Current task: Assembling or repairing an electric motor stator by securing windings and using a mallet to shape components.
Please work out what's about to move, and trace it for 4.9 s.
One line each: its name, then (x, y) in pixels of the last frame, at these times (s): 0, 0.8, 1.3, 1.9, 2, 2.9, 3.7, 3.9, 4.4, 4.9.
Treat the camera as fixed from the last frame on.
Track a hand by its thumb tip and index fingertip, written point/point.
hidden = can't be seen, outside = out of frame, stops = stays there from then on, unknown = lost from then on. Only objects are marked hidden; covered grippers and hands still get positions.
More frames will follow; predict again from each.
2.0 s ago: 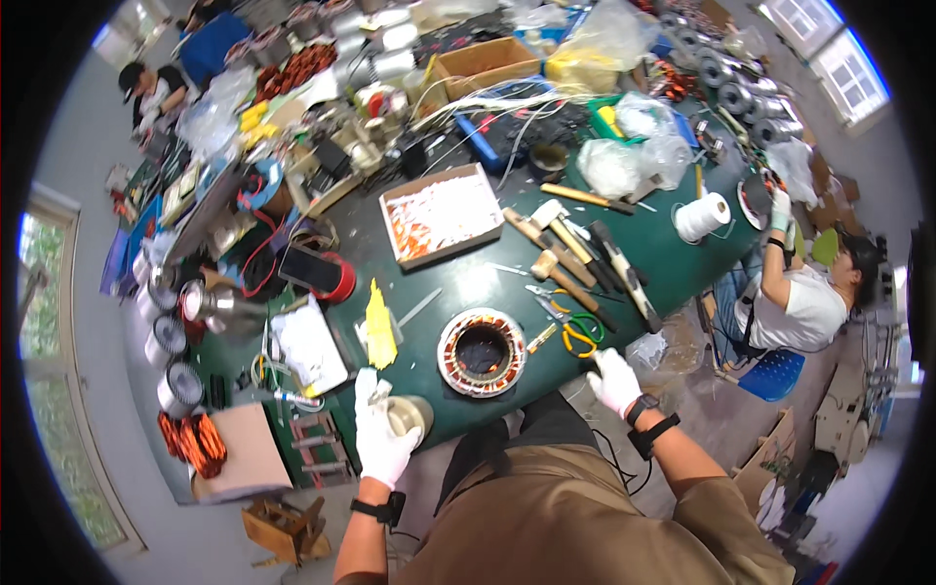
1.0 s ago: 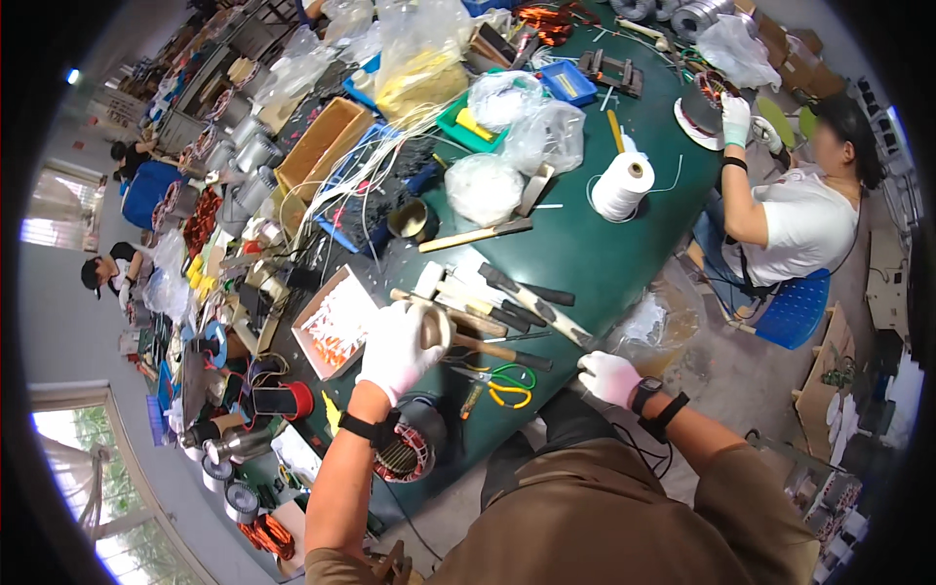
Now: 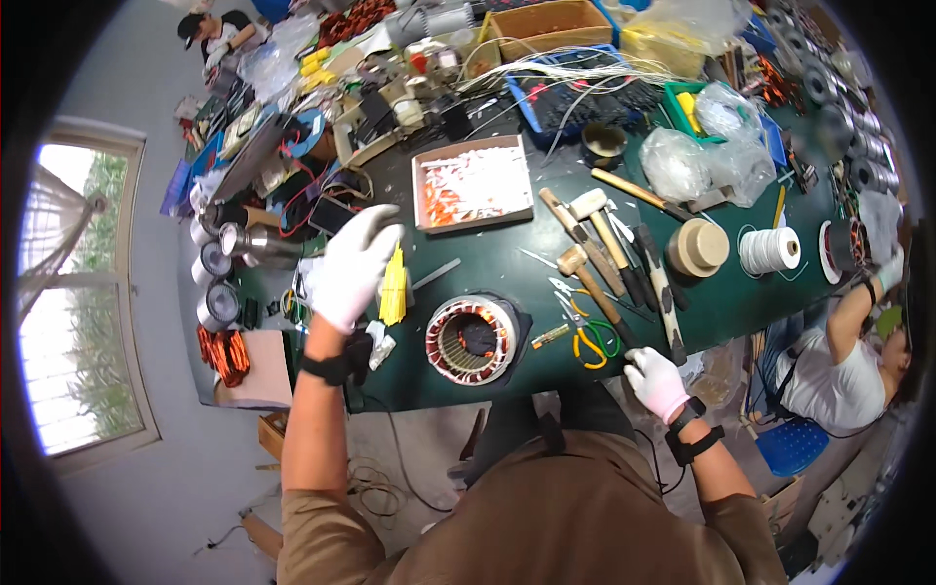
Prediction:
motor stator with copper windings: (472, 339) (468, 316) (495, 306) (491, 322) (476, 332) (476, 342) (466, 357) stops
left hand: (398, 237)/(396, 217) (461, 356)/(473, 350) (464, 334)/(489, 324) (462, 329)/(470, 329) (462, 325)/(456, 331) (486, 345)/(487, 344) (397, 378)/(387, 345) (491, 372)/(489, 322) (336, 311)/(354, 304) (439, 392)/(423, 339)
right hand: (626, 369)/(627, 358) (467, 355)/(486, 351) (475, 327)/(497, 322) (534, 309)/(542, 321) (535, 325)/(525, 339) (558, 383)/(560, 383) (488, 366)/(487, 358) (546, 370)/(537, 356) (544, 394)/(606, 345) (513, 393)/(542, 333)

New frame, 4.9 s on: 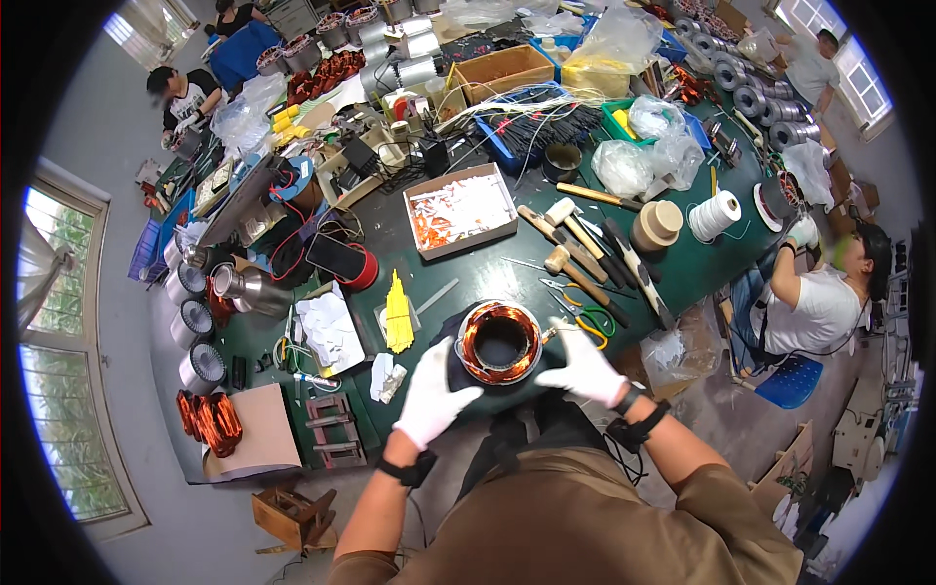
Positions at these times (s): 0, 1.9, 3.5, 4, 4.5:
wooden mallet with black grip: (582, 281) (582, 281) (564, 277) (556, 247) (553, 370)
left hand: (474, 389)/(451, 338) (487, 307)/(480, 292) (488, 396)/(458, 363) (504, 393)/(464, 348) (523, 391)/(480, 354)
right hand: (541, 377)/(554, 316) (538, 317)/(548, 293) (622, 345)/(623, 339) (594, 341)/(603, 344) (597, 423)/(613, 413)

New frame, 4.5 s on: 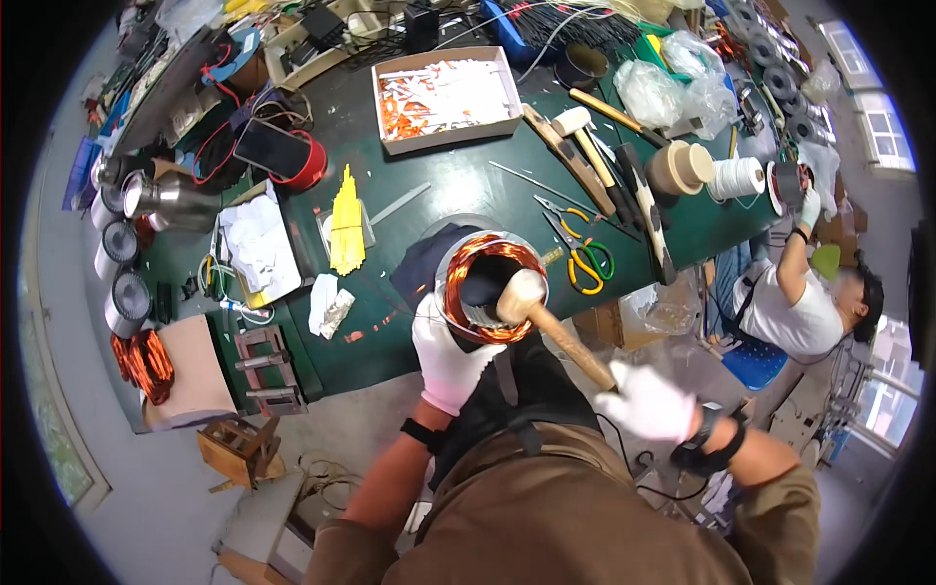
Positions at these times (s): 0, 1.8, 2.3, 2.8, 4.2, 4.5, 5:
motor stator with copper windings: (491, 287) (480, 273) (473, 275) (477, 278) (473, 288) stops
wooden mallet with black grip: (557, 333) (534, 320) (666, 174) (530, 331) (526, 345) (516, 352) (552, 283)
dark cloth pad: (427, 268) hidden (513, 242) (496, 218) (443, 230) (437, 236) (416, 253)
left hand: (498, 340)/(447, 291) (486, 323)/(433, 272) (475, 331)/(424, 271) (491, 332)/(429, 278) (486, 341)/(430, 290) (489, 345)/(434, 288) (477, 347)/(429, 290)
right hand: (597, 399)/(614, 388) (588, 390)/(601, 381) (637, 299)/(638, 303) (568, 411)/(584, 407) (575, 404)/(592, 398) (580, 397)/(591, 398) (586, 371)/(592, 369)

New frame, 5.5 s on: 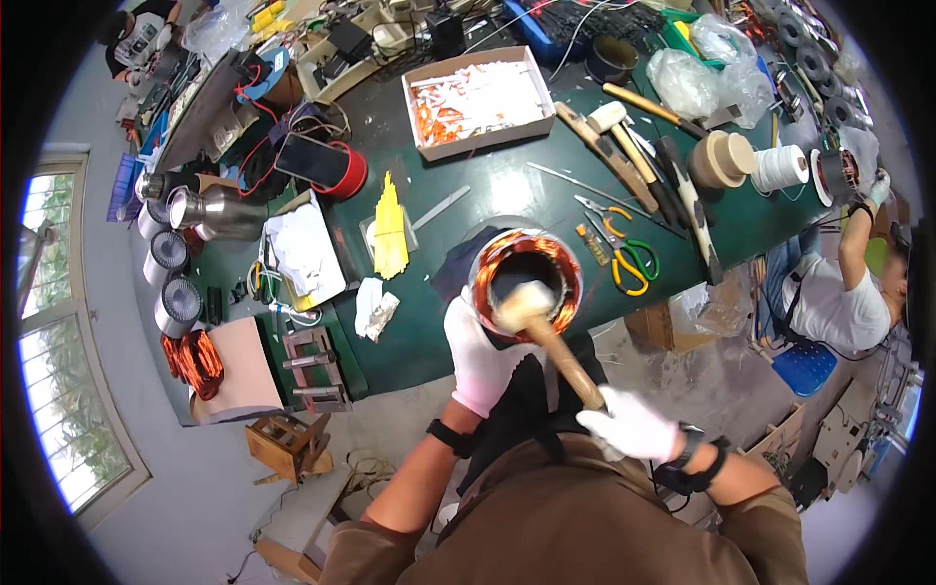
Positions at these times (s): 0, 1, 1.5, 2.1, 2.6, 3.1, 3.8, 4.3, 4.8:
round wooden shaping plug: (721, 159) (721, 159) (721, 159) (713, 159) (615, 306) (524, 298) (523, 289) (536, 299) hidden
motor stator with copper windings: (525, 284) (515, 284) (515, 284) (515, 284) (527, 284) (511, 282) (511, 282) (514, 270) (537, 262)
wooden mallet with black grip: (554, 347) (621, 207) stops
left hand: (528, 344)/(483, 290) (350, 292)/(374, 282) (380, 278)/(397, 281) (427, 331)/(408, 315) (473, 309)/(474, 298) (514, 396)/(518, 384) (592, 346)/(595, 299) (484, 320)/(460, 265) (583, 299)/(589, 294)
right hand: (598, 401)/(610, 405) (608, 265)/(611, 233) (590, 202)/(585, 216) (714, 173)/(725, 137) (650, 352)/(646, 265) (543, 335)/(519, 268) (546, 324)/(552, 310) (601, 272)/(614, 259) (617, 301)/(608, 274)

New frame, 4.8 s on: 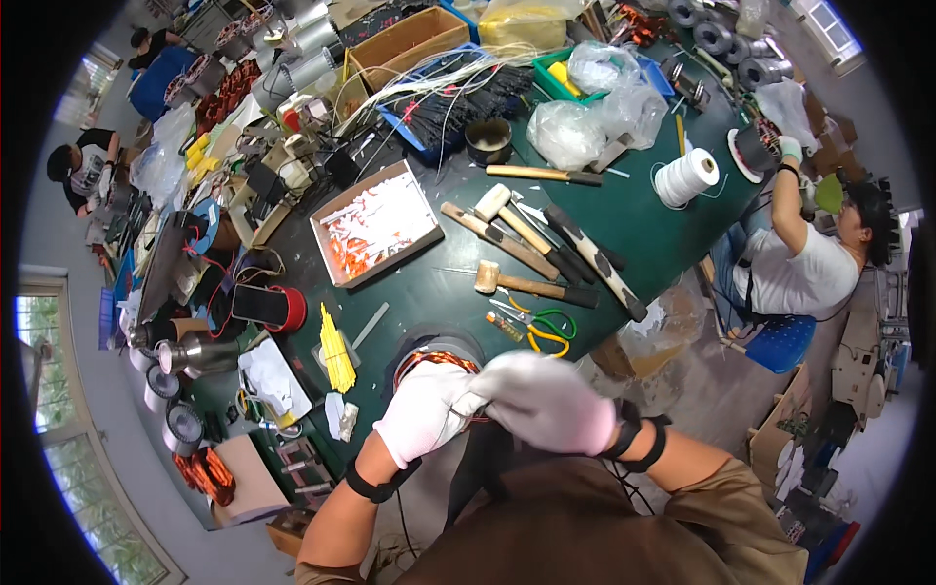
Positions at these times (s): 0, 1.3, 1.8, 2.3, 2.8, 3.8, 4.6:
round wooden shaping plug: hidden (439, 398) (435, 389) (429, 381) (420, 376) (406, 382) (401, 397)
motor stator with copper windings: (437, 373) (458, 379) (463, 369) (452, 367) (444, 366) (431, 374) (425, 383)
flat wooden stick with black tape: (595, 262) (473, 360) (506, 337) (474, 349) (460, 354) (437, 355) (469, 357)
dark cloth pad: hidden hidden hidden hidden hidden (475, 345) (441, 329)
left hand: (476, 398)/(482, 391) (448, 416)/(450, 387) (439, 406)/(445, 375) (438, 396)/(433, 367) (431, 384)/(420, 359) (406, 378)/(413, 372) (400, 403)/(399, 382)
right hand: (498, 398)/(480, 382) (507, 411)/(516, 398) (492, 416)/(508, 405) (494, 407)/(509, 394) (479, 410)/(492, 400) (461, 418)/(475, 405) (468, 416)/(483, 410)

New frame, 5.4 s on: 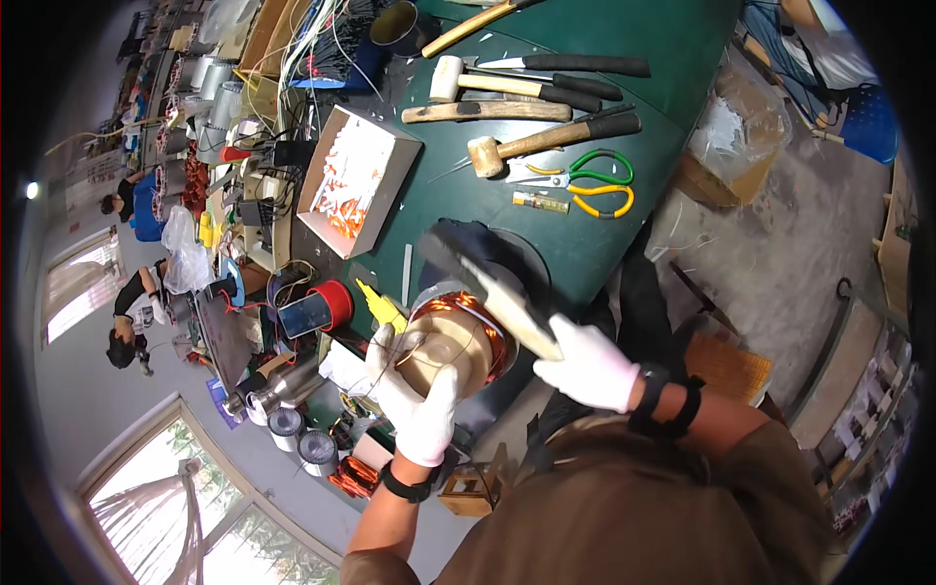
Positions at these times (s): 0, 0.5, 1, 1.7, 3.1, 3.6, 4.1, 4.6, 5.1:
round wooden shaping plug: (443, 352) (457, 356) (462, 354) (469, 337) (367, 365) (379, 306) (412, 219) (416, 210) (416, 210)
motor stator with copper windings: (464, 328) (476, 324) (477, 324) (485, 303) (482, 304) (482, 304) (482, 304) (482, 304) (486, 315)
flat wooden stick with black tape: (496, 295) (559, 276) (517, 279) (547, 222) (469, 350) (538, 279) (664, 228) (619, 71) (559, 28)
dark cloth pad: (471, 252) (467, 261) (447, 276) hidden hidden hidden hidden hidden hidden
left hand: (451, 368)/(374, 329) (449, 361)/(382, 321) (459, 369)/(388, 316) (505, 376)/(408, 313) (376, 376)/(303, 366) (392, 320)/(328, 296) (422, 236)/(373, 199) (397, 352)/(369, 320) (455, 295)/(427, 266)
right hand: (540, 361)/(558, 340) (546, 348)/(567, 339) (564, 348)/(583, 324) (575, 309)/(594, 293) (584, 347)/(587, 325) (622, 313)/(625, 292) (691, 298)/(704, 280) (682, 130)/(679, 103) (489, 320)/(447, 267)

